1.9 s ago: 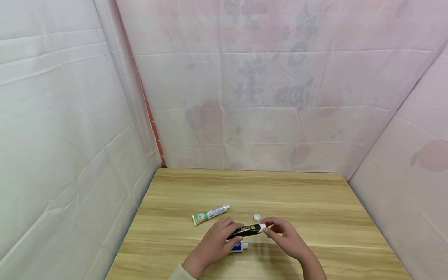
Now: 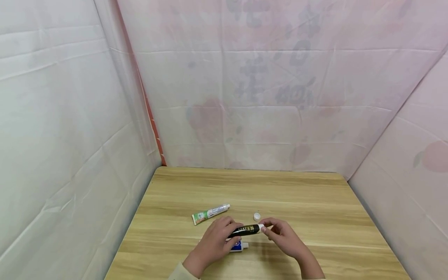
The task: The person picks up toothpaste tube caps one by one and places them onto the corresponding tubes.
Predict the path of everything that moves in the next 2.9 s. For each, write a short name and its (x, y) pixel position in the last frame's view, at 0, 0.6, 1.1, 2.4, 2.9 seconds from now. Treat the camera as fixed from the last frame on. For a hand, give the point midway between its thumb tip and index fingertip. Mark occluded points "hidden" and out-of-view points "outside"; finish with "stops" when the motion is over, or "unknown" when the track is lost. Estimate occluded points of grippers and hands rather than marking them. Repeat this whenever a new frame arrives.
black toothpaste tube: (242, 231) (234, 231) (230, 233) (227, 235) (226, 231)
white toothpaste cap: (261, 227) (254, 228) (248, 231) (246, 233) (245, 229)
left hand: (247, 235) (241, 236) (236, 237) (231, 238) (228, 232)
right hand: (264, 229) (270, 226) (274, 225) (272, 224) (271, 222)

